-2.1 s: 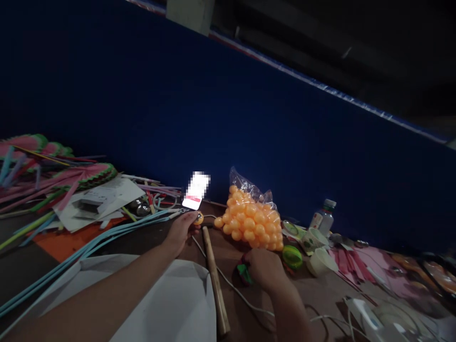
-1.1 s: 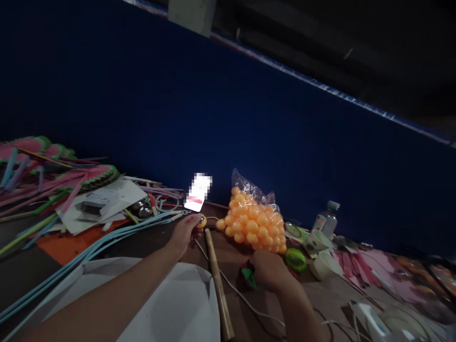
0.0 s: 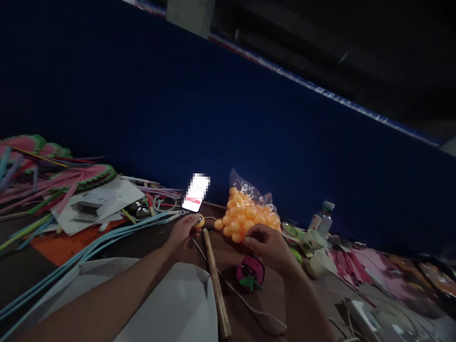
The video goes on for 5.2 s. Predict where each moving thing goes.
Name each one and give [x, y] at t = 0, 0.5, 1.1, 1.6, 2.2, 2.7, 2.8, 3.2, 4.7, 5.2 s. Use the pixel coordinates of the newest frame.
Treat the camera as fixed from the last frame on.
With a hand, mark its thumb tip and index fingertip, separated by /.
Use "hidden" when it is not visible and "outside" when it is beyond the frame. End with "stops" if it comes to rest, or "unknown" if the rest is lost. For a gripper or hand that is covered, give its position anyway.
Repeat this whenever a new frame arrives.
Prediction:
right hand: [245, 239]/[246, 239] [232, 216]/[233, 211] [216, 219]/[217, 219] [206, 219]/[208, 220] stops

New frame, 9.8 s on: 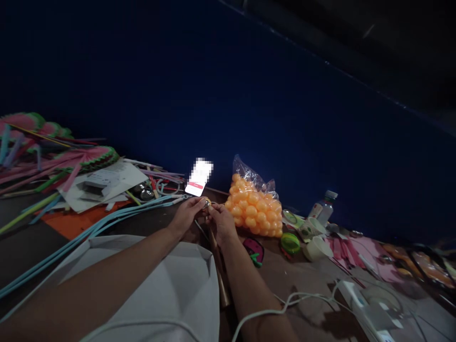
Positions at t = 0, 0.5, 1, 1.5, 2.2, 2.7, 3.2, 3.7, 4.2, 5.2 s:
wooden-handled hammer: [217, 256] [217, 254] [220, 252] [229, 242] [220, 243] [224, 241] [225, 243] [223, 241] [229, 241] [223, 244]
small orange ball with metal studs: [207, 203] [204, 201] [202, 199] [195, 199] stops
left hand: [207, 201]/[209, 201] [199, 197]/[203, 197] [198, 196]/[200, 195] [193, 195]/[194, 196] stops
right hand: [209, 206]/[211, 207] [211, 228]/[214, 225] [210, 228]/[213, 227] [219, 214]/[216, 218] [210, 214]/[210, 222] [213, 212]/[213, 222] [214, 213]/[212, 221] [214, 214]/[213, 223] [220, 212]/[216, 218] [213, 213]/[212, 221]

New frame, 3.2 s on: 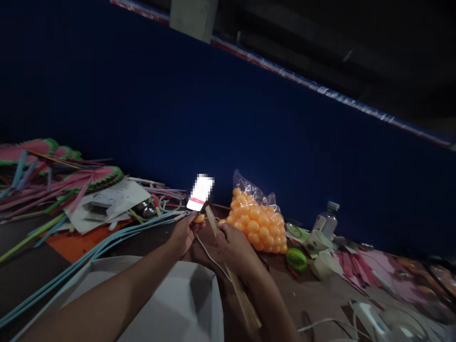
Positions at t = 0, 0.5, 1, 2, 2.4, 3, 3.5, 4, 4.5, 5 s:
wooden-handled hammer: [227, 261] [226, 260] [232, 259] [226, 262] [229, 259] [225, 259] [226, 259] [223, 259] [226, 260] [222, 273]
right hand: [216, 230]/[214, 238] [216, 230]/[215, 240] [222, 228]/[218, 235] [215, 230]/[214, 238] [219, 227]/[213, 231] [217, 229]/[211, 230] [217, 228]/[211, 231] [216, 229]/[212, 233] [220, 233]/[218, 240] [216, 247]/[215, 243]

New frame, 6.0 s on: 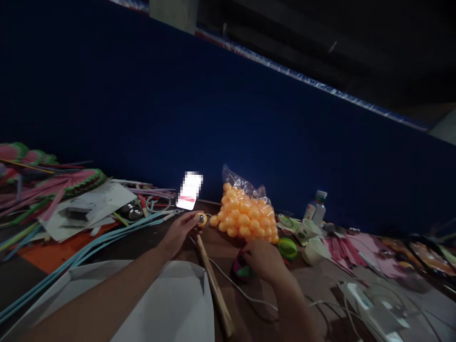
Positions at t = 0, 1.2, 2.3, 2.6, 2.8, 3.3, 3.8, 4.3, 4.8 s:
small orange ball with metal studs: [202, 220] [199, 219] [200, 220] [199, 219] [199, 219] [192, 213] stops
left hand: [200, 216]/[203, 213] [198, 214]/[200, 215] [198, 215]/[201, 216] [199, 214]/[200, 216] [198, 214]/[199, 216] [188, 209]/[192, 211] stops
right hand: [249, 256]/[245, 259] [247, 260]/[244, 262] [252, 265]/[247, 267] [254, 264]/[252, 273] [248, 256]/[247, 261] [219, 208]/[223, 210] [208, 213]/[214, 216] [201, 215]/[205, 216] [202, 215]/[202, 215]

